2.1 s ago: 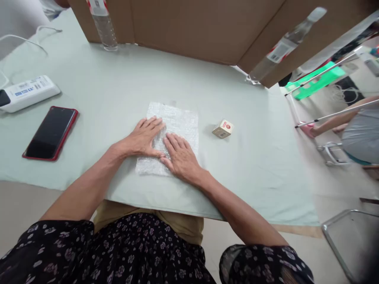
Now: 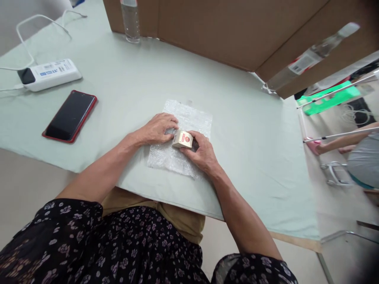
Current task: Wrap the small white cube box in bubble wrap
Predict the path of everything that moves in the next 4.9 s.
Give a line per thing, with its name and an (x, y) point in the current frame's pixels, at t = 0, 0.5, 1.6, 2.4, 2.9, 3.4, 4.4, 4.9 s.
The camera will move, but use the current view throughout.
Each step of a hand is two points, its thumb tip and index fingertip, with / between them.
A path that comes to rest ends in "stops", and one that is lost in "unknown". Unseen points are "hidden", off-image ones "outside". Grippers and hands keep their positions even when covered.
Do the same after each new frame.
bubble wrap sheet: (181, 138) (180, 138) (181, 139) (184, 130) (186, 127) (188, 130) (182, 129) (184, 128)
left hand: (170, 135)/(178, 132) (167, 135)/(177, 133) (169, 132)/(179, 129) (185, 142)/(187, 135) (185, 135)/(180, 138) (184, 135)/(180, 137) (159, 132)/(158, 123) (173, 137)/(166, 134)
right hand: (178, 148)/(181, 134) (182, 148)/(182, 133) (183, 167)/(176, 168) (195, 150)/(191, 150) (192, 132)/(190, 136) (192, 134)/(191, 138) (181, 143)/(176, 136) (180, 141)/(177, 138)

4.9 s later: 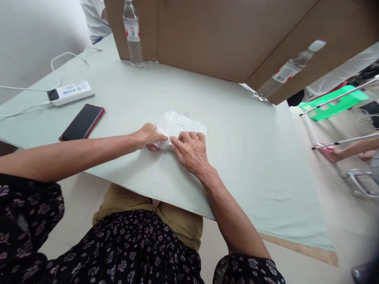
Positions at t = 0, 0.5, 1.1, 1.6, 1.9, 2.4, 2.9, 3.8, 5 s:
small white cube box with red logo: hidden hidden (180, 146) (185, 146) (183, 147) hidden hidden hidden (179, 154)
bubble wrap sheet: (178, 132) (186, 134) (188, 138) (189, 138) (188, 137) (182, 133) (179, 131) (181, 133) (179, 152)
left hand: (168, 140)/(162, 138) (173, 138)/(169, 137) (177, 143)/(179, 144) (177, 145)/(182, 144) (178, 145)/(182, 145) (177, 147)/(185, 134) (178, 145)/(177, 144) (178, 144)/(183, 142) (170, 149)/(175, 144)
right hand: (174, 144)/(172, 141) (174, 147)/(174, 144) (202, 142)/(199, 140) (192, 143)/(204, 134) (191, 143)/(204, 130) (182, 141)/(190, 129) (187, 143)/(187, 128) (182, 123)/(186, 127) (182, 156)/(175, 147)

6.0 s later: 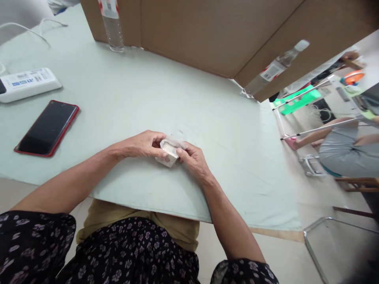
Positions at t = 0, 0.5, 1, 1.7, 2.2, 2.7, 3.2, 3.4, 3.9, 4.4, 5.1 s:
small white cube box with red logo: (169, 155) (171, 157) (173, 163) (172, 157) (171, 153) (171, 152) (170, 152) stops
bubble wrap sheet: (171, 151) (171, 154) (173, 159) (172, 157) (170, 153) (170, 152) (168, 152) (169, 151) (169, 151) stops
left hand: (167, 155)/(172, 149) (171, 156)/(175, 151) (174, 159)/(176, 154) (174, 148)/(174, 151) (173, 146)/(173, 148) (168, 149)/(173, 146) (167, 149)/(172, 145) (168, 148)/(172, 145) (168, 147)/(171, 145) (167, 139)/(168, 136) (157, 133)/(162, 133)
right hand: (176, 149)/(174, 152) (172, 157)/(170, 147) (180, 144)/(176, 148) (178, 148)/(175, 148) (171, 159)/(170, 150) (170, 158)/(168, 152) (171, 161)/(171, 148) (170, 159)/(170, 151) (168, 159)/(168, 145) (176, 156)/(181, 140) (169, 160)/(170, 144)

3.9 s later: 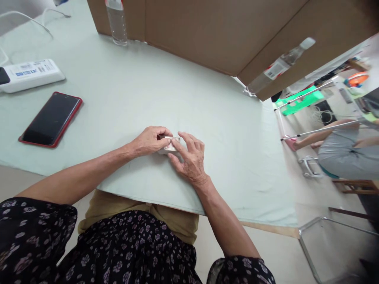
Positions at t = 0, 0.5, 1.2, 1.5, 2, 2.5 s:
left hand: (170, 141)/(173, 141) (169, 134)/(171, 131) (159, 128)/(164, 128) (159, 128)/(163, 129) (160, 130)/(163, 132) (168, 146)/(170, 135)
right hand: (170, 154)/(170, 140) (177, 151)/(183, 135) (171, 155)/(173, 139) (180, 152)/(183, 135) (172, 154)/(172, 143) (179, 147)/(175, 144)

